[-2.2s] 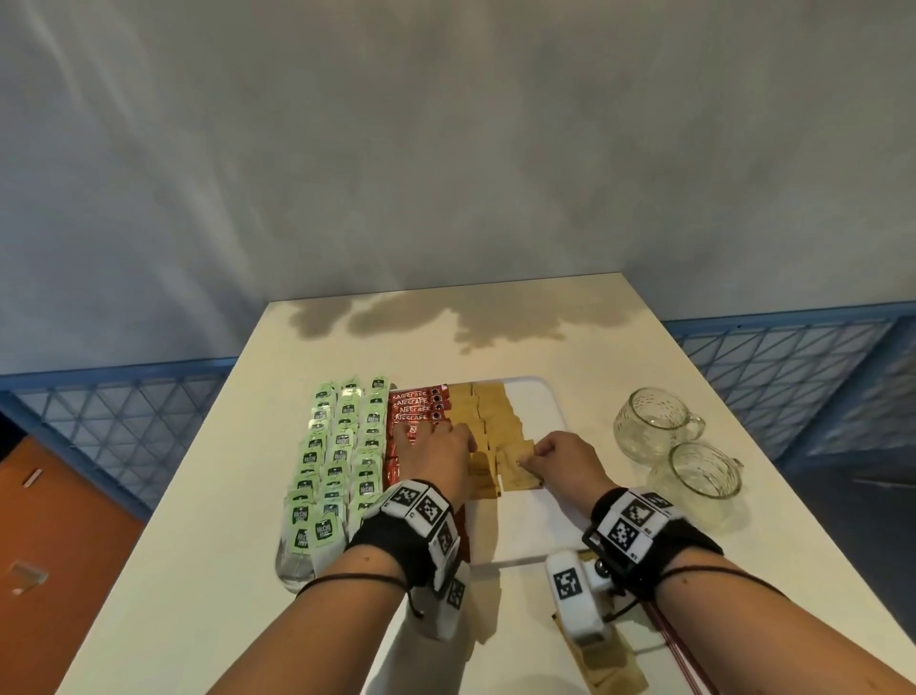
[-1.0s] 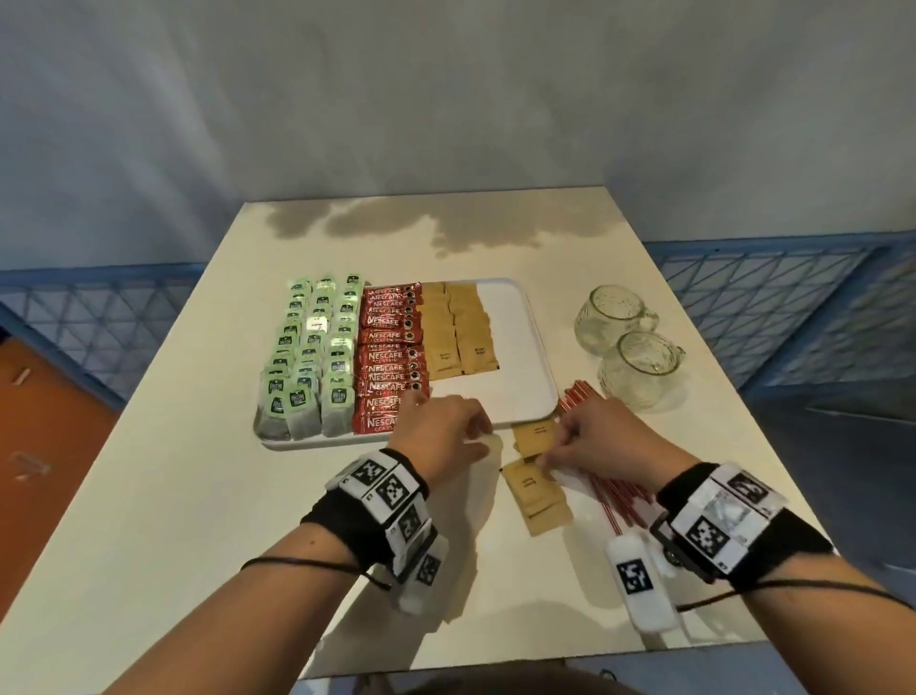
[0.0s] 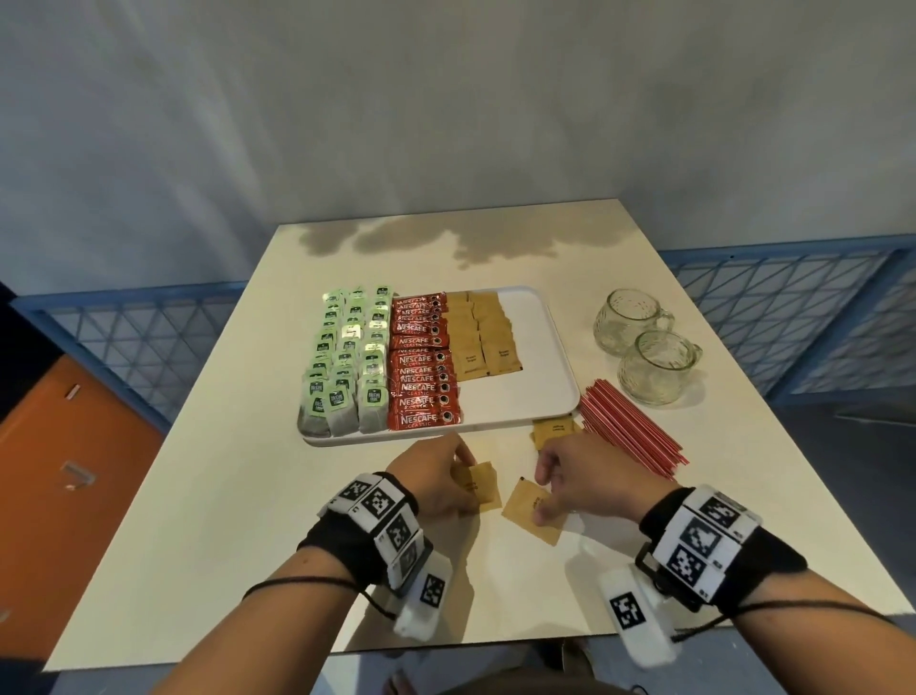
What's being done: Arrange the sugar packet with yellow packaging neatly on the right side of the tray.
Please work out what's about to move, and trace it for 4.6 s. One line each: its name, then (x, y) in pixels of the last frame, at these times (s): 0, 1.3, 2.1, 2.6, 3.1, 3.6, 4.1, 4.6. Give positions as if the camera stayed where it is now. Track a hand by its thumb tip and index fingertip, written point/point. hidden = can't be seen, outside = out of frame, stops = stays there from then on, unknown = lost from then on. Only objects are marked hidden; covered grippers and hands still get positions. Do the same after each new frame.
small stack of yellow sugar packets: (479, 486) (466, 419) (450, 423) (469, 443) (468, 427) (491, 450) (428, 376) (330, 356)
yellow sugar packet: (532, 510) (551, 437) (510, 444) hidden hidden hidden hidden hidden
yellow sugar packet: (554, 428) (554, 428) (554, 428) (540, 464) (529, 463) (515, 468) (473, 400) (472, 368)
left hand: (482, 504)/(472, 463) (484, 412)/(493, 405) (482, 411)/(486, 427) (485, 429)/(487, 430) (501, 444)/(493, 434) (508, 464)/(501, 450) (463, 386)/(459, 394) (355, 373)/(372, 353)
right hand: (534, 524)/(540, 486) (561, 444)/(553, 436) (521, 436)/(524, 432) (548, 483)/(525, 439) (552, 491)/(533, 451) (531, 480)/(513, 455) (479, 396)/(484, 402) (481, 364)/(485, 369)

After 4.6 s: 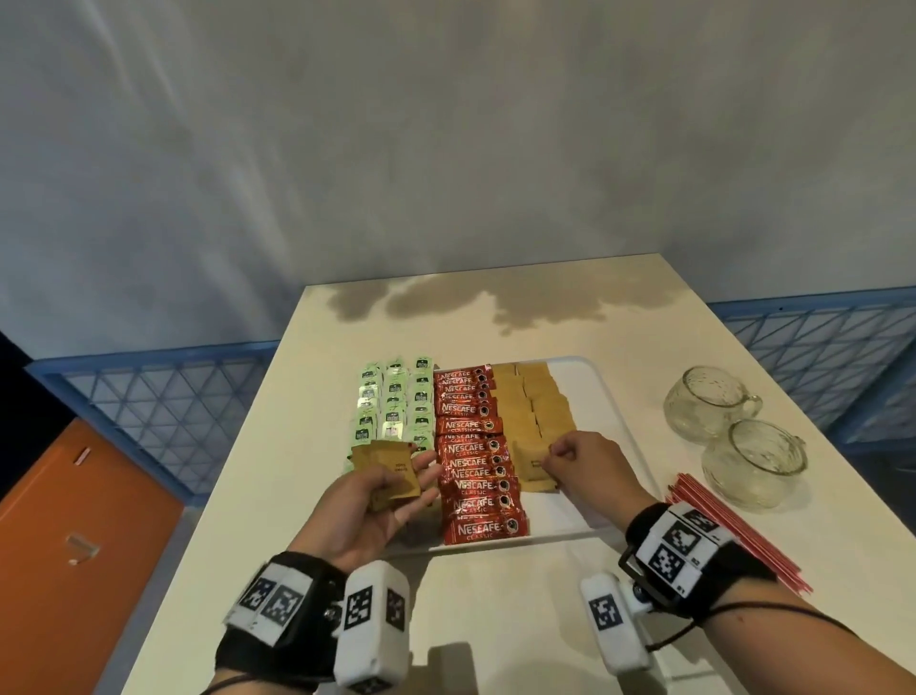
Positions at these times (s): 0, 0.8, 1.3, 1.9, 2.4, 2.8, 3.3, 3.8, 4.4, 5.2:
small stack of yellow sugar packets: (385, 471) (433, 461) (464, 469) (456, 455) (428, 470) (446, 466) (466, 460) (496, 492) (442, 479) (462, 452)
yellow sugar packet: hidden (472, 453) (517, 499) (512, 437) (572, 459) (567, 452) hidden hidden hidden hidden
yellow sugar packet: hidden hidden hidden hidden hidden hidden (501, 446) (538, 494) (560, 494) (547, 504)
left hand: (408, 481)/(423, 452) (478, 467)/(480, 456) (515, 497)/(509, 480) (506, 472)/(505, 464) (430, 446)/(450, 442) (440, 445)/(463, 442) (504, 460)/(510, 451) (543, 517)/(538, 492) (431, 468)/(452, 459) (437, 439)/(463, 443)
right hand: (543, 458)/(549, 463) (484, 456)/(491, 459) (517, 493)/(514, 463) (536, 447)/(538, 449) (585, 457)/(594, 467) (578, 451)/(597, 463) (505, 487)/(524, 482) (542, 519)/(559, 501) (552, 477)/(563, 479) (511, 454)/(525, 462)

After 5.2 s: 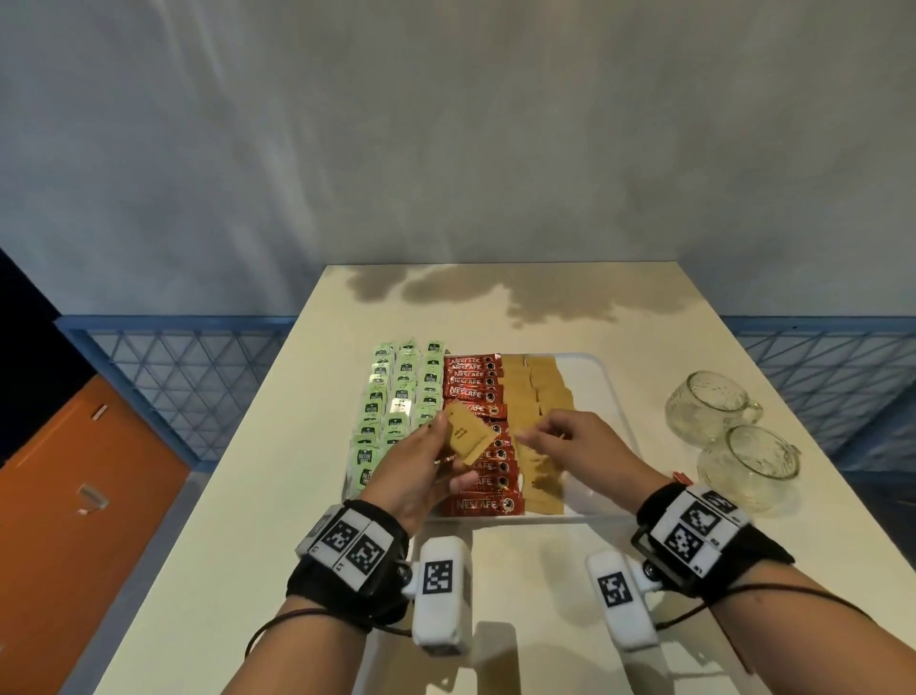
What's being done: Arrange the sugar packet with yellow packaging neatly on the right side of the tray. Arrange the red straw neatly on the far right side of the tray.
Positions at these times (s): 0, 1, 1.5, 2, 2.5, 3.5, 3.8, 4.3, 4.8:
small stack of yellow sugar packets: (467, 431) (529, 441) (524, 442) (523, 434) stops
yellow sugar packet: hidden (588, 455) (580, 477) stops
bunch of red straws: (749, 607) (749, 607) (749, 607) (749, 607) (749, 607) (749, 607) (749, 607) (752, 615) (599, 624)
left hand: (445, 414)/(469, 421) (545, 459)/(536, 427) (536, 485)/(533, 471) (537, 475)/(535, 424) (531, 472)/(532, 420) (533, 474)/(539, 419) (578, 486)/(575, 464) (606, 560)/(591, 560) (588, 661)/(539, 560)
right hand: (514, 434)/(527, 444) (592, 445)/(596, 454) (579, 468)/(594, 459) (581, 443)/(593, 423) (582, 434)/(578, 408) (568, 445)/(574, 402) (700, 463)/(684, 467) (702, 569)/(723, 584) (593, 578)/(593, 607)

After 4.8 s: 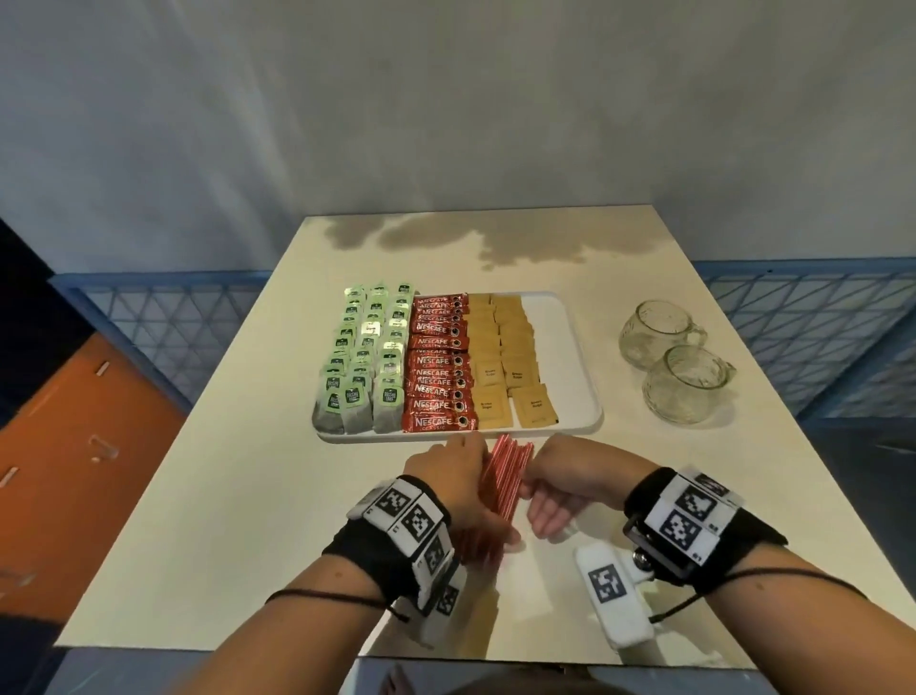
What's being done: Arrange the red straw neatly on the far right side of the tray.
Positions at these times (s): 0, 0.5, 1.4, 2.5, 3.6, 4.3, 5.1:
bunch of red straws: (502, 484) (454, 463) (389, 355) (351, 321) (374, 340) (376, 334) (347, 339)
left hand: (518, 540)/(485, 465) (447, 480)/(449, 454) (439, 381)/(431, 398) (446, 369)/(437, 384) (374, 325)/(414, 340) (458, 389)/(437, 397) (450, 382)/(430, 395)
right hand: (530, 476)/(528, 499) (470, 490)/(466, 454) (444, 389)/(426, 281) (422, 272)/(409, 279) (443, 316)/(460, 359) (429, 265)/(429, 305) (426, 282)/(401, 282)

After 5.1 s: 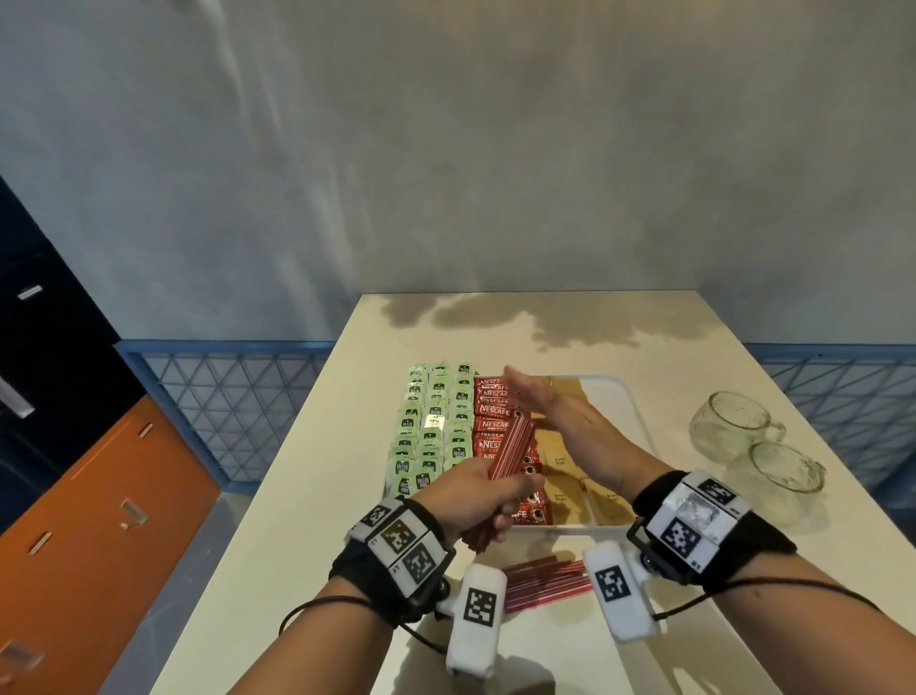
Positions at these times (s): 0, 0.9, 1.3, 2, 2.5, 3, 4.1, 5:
bunch of red straws: (507, 461) (463, 440) (464, 444) (495, 471) (499, 451) (586, 382) (622, 414) (614, 417)
left hand: (543, 480)/(525, 494) (493, 419)/(487, 441) (497, 418)/(490, 438) (535, 476)/(517, 495) (523, 479)/(521, 482) (612, 418)/(600, 424) (615, 414)/(595, 374) (615, 459)/(596, 387)
right hand: (527, 382)/(493, 377) (457, 512)/(472, 380) (466, 527)/(484, 381) (516, 396)/(483, 404) (487, 449)/(489, 461) (573, 382)/(584, 397) (622, 401)/(617, 378) (616, 445)/(617, 390)

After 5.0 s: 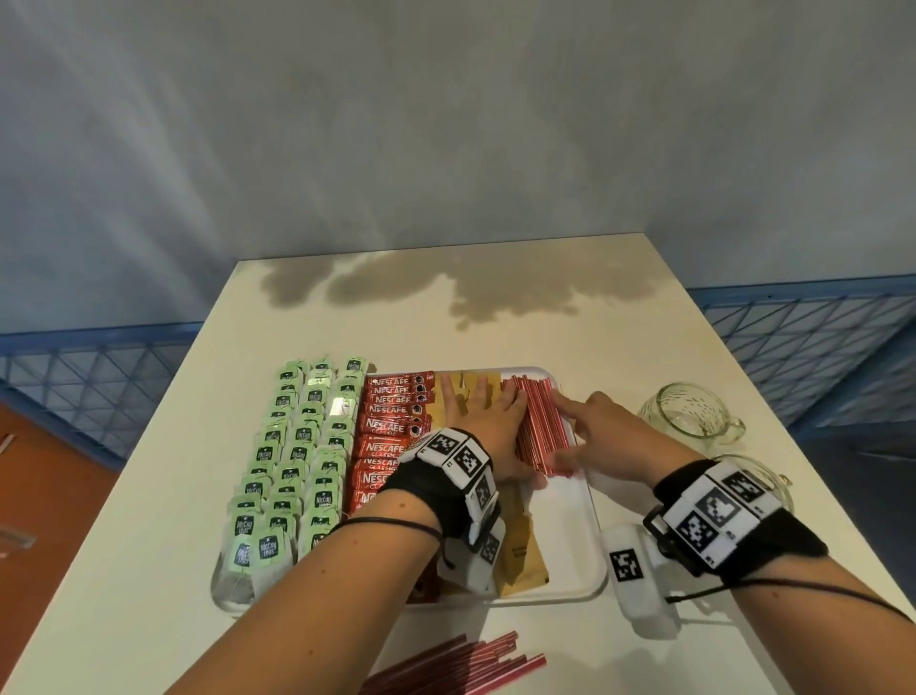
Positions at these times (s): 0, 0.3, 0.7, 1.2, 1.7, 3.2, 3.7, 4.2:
smaller bunch of red straws: (458, 668) (458, 668) (458, 668) (458, 668) (458, 668) (429, 614) (341, 547) (389, 561)
left hand: (544, 478)/(523, 381) (541, 468)/(518, 378) (536, 468)/(521, 376) (552, 460)/(533, 384) (466, 612)/(466, 570) (424, 653)/(420, 670) (343, 525)/(364, 552) (388, 593)/(376, 648)
right hand: (546, 461)/(549, 383) (540, 478)/(546, 380) (549, 476)/(550, 374) (548, 474)/(554, 377) (482, 667)/(448, 560) (416, 661)/(414, 614) outside/(299, 517) (319, 621)/(365, 437)

